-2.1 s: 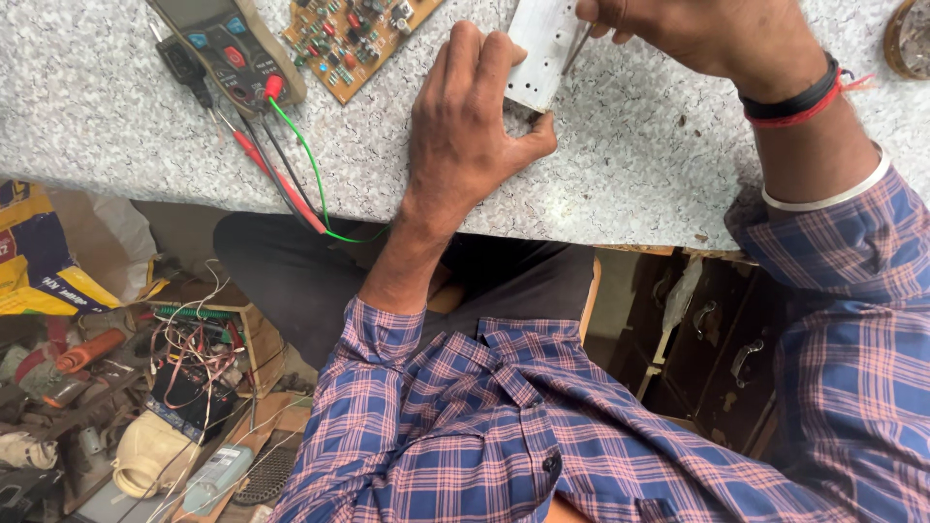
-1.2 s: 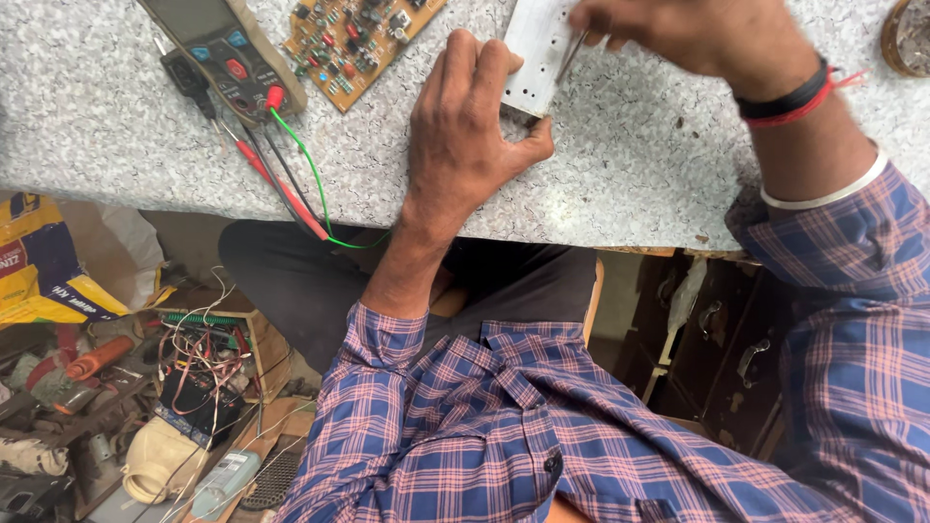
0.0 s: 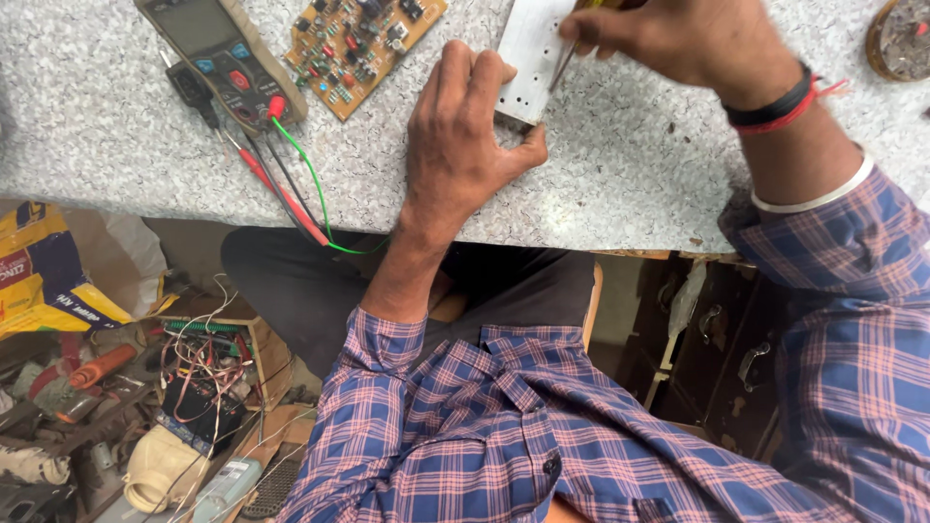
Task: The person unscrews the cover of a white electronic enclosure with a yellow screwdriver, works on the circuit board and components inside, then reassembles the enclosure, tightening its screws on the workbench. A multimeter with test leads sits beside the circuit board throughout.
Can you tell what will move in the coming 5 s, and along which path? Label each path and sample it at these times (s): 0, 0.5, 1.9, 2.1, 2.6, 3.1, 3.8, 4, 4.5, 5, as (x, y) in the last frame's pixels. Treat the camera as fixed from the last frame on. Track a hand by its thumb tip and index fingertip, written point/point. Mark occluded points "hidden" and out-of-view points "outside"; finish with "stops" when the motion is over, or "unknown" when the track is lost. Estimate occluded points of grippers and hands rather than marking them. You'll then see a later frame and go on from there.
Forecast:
white metal block with holes: (532, 58) (533, 51) (541, 29) stops
yellow-handled screwdriver: (584, 9) (590, 5) outside outside outside outside outside outside outside outside
left hand: (537, 127)/(504, 76) (535, 128)/(503, 77) (536, 121)/(505, 72) (536, 121)/(505, 72) (536, 119)/(506, 70) (538, 117)/(505, 67) (546, 124)/(506, 83) (554, 138)/(510, 99) (546, 124)/(526, 71) (550, 129)/(522, 72)
right hand: (570, 31)/(582, 17) (574, 25)/(588, 17) (561, 25)/outside (562, 25)/outside (561, 26)/outside (555, 34)/outside (558, 28)/outside (565, 17)/outside outside outside

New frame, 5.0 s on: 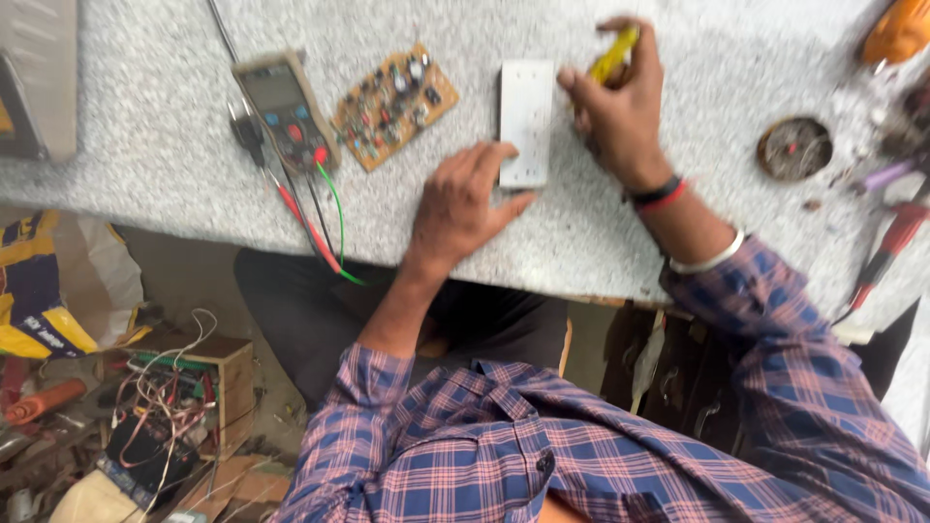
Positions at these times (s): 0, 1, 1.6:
yellow-handled screwdriver: (604, 67) (563, 70) (605, 85)
left hand: (532, 198)/(512, 152) (531, 170)/(484, 108) (504, 164)/(479, 109)
right hand: (566, 76)/(601, 38) (566, 47)/(546, 60) (605, 66)/(583, 65)

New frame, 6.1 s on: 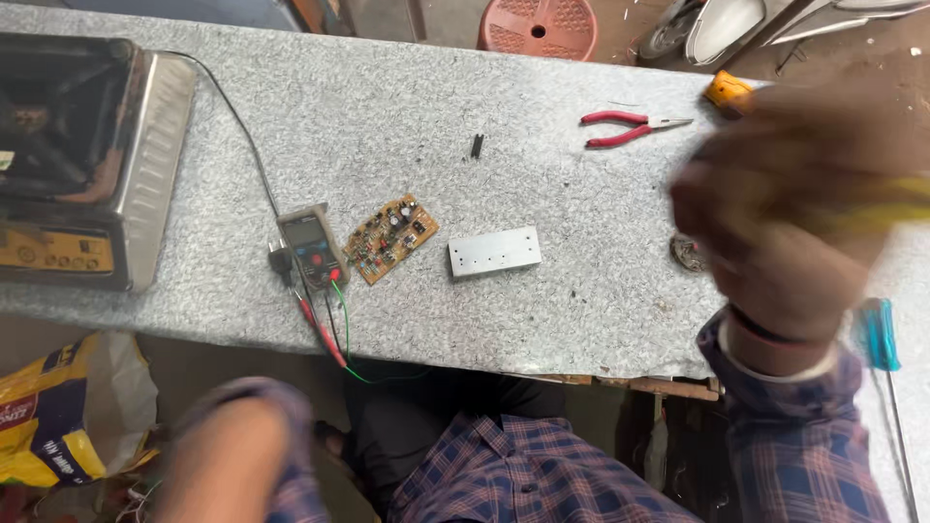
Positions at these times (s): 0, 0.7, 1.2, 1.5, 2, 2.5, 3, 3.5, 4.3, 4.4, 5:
white metal block with holes: (494, 251) (506, 250) (502, 255) (507, 257) (496, 231) (506, 240) (514, 235) (512, 241) stops
yellow-handled screwdriver: (857, 203) (577, 232) (569, 239) (575, 237) (566, 252) (577, 244) (569, 250) (566, 250) (575, 256) stops
left hand: outside (513, 274)/(487, 227) (513, 282)/(492, 236) (513, 285)/(500, 233) (517, 291)/(490, 224) (507, 289)/(505, 235) (517, 282)/(491, 231) (519, 301)/(491, 242) (526, 307)/(495, 257) stops
right hand: (799, 169)/(709, 166) (595, 187)/(547, 219) (546, 240)/(536, 238) (548, 233)/(536, 232) (541, 254)/(530, 252) (547, 240)/(538, 240) (543, 244)/(536, 246) (538, 246)/(531, 253) (548, 249)/(538, 258) stops

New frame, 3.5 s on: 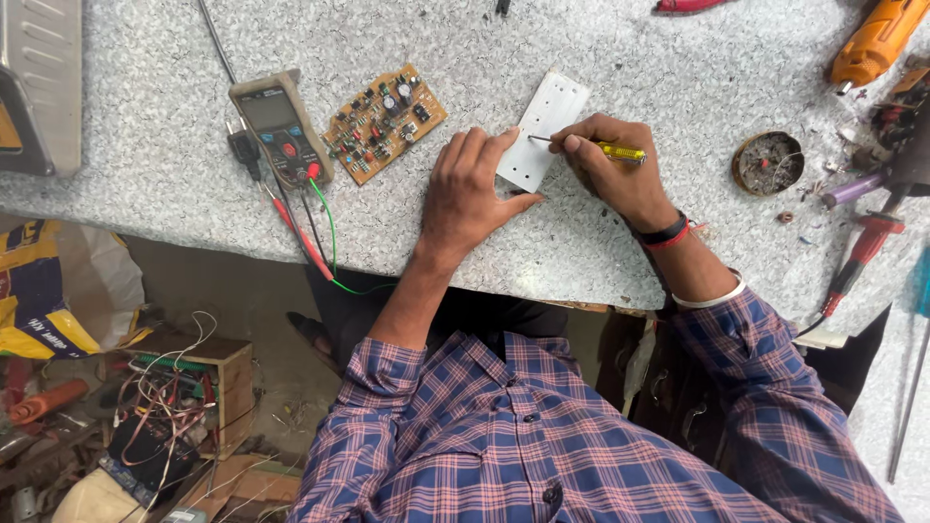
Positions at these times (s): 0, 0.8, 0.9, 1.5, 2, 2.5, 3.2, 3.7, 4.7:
left hand: (537, 205)/(513, 131) (544, 212)/(514, 150) (546, 215)/(515, 151) (545, 214)/(514, 151) (540, 208)/(513, 147) (531, 195)/(509, 137) (532, 199)/(509, 145) stops
right hand: (570, 140)/(559, 148) (580, 145)/(567, 155) (579, 145)/(566, 155) (579, 148)/(565, 157) (576, 158)/(572, 149) (568, 164)/(568, 152) stops

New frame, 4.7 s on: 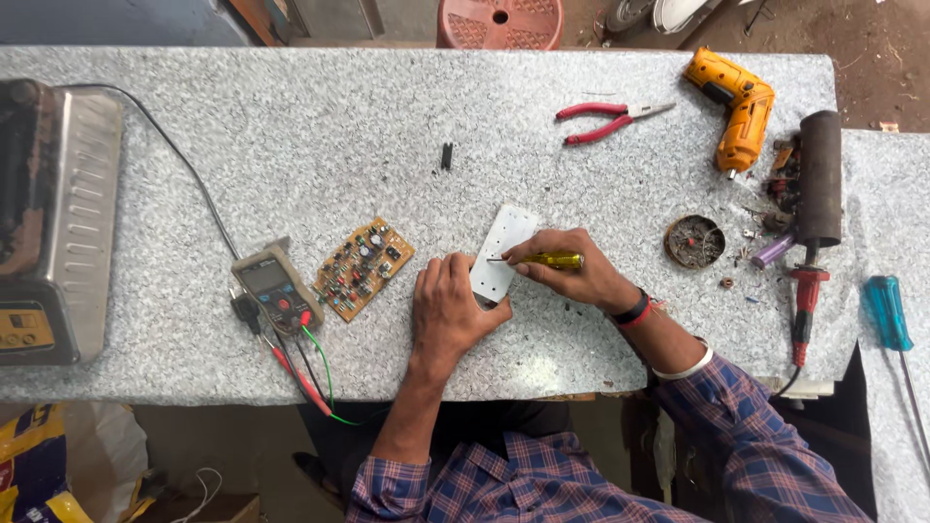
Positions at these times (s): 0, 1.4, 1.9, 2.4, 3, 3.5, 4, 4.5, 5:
white metal block with holes: (501, 251) (503, 254) (504, 250) (525, 278) (526, 291) (511, 288) (516, 279) (493, 257) (479, 250)
yellow-handled screwdriver: (541, 260) (533, 257) (537, 256) (554, 229) (532, 250) (571, 230) (550, 231) (542, 228) (536, 236)
left hand: (503, 301)/(471, 266) (505, 304)/(473, 266) (505, 302)/(475, 264) (491, 309)/(488, 256) (489, 314)/(494, 263) (463, 294)/(482, 248) (483, 286)/(452, 235) (530, 335)/(466, 239) (487, 287)/(448, 231)
right hand: (520, 271)/(512, 260) (518, 268)/(508, 258) (521, 265)/(511, 254) (530, 247)/(539, 233) (517, 263)/(535, 255) (578, 203)/(547, 231) (546, 223)/(536, 226) (544, 227)/(533, 221) (546, 237)/(527, 223)

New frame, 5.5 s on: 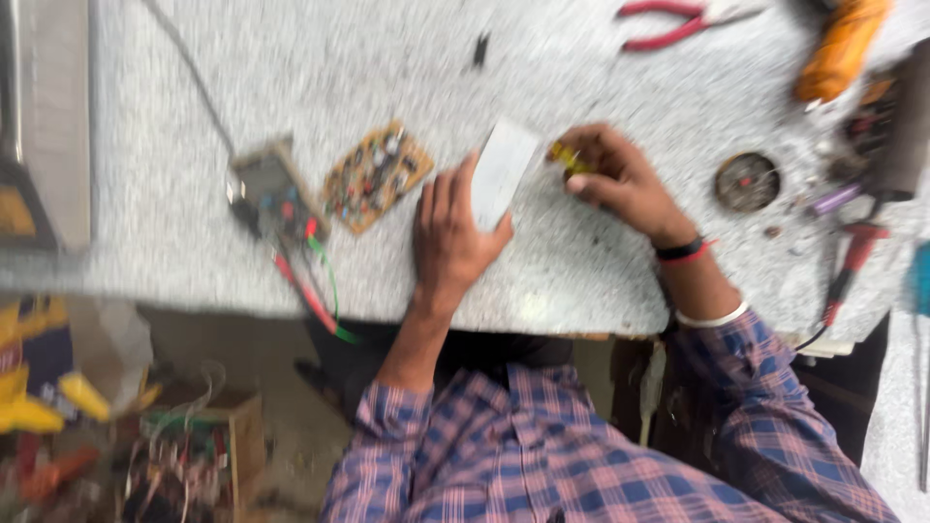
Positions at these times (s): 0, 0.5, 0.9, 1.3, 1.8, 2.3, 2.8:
yellow-handled screwdriver: (567, 157) (553, 163) hidden hidden hidden (531, 197) (545, 147)
left hand: (505, 215)/(471, 150) (511, 224)/(485, 157) (510, 223)/(483, 158) (514, 226)/(478, 156) (521, 211)/(471, 132) (525, 212)/(472, 137) (529, 215)/(475, 144)
right hand: (569, 179)/(563, 143) (563, 164)/(549, 170) (556, 180)/(534, 151) (545, 183)/(522, 150) (549, 198)/(519, 179) (556, 207)/(533, 195) (572, 152)/(556, 144)

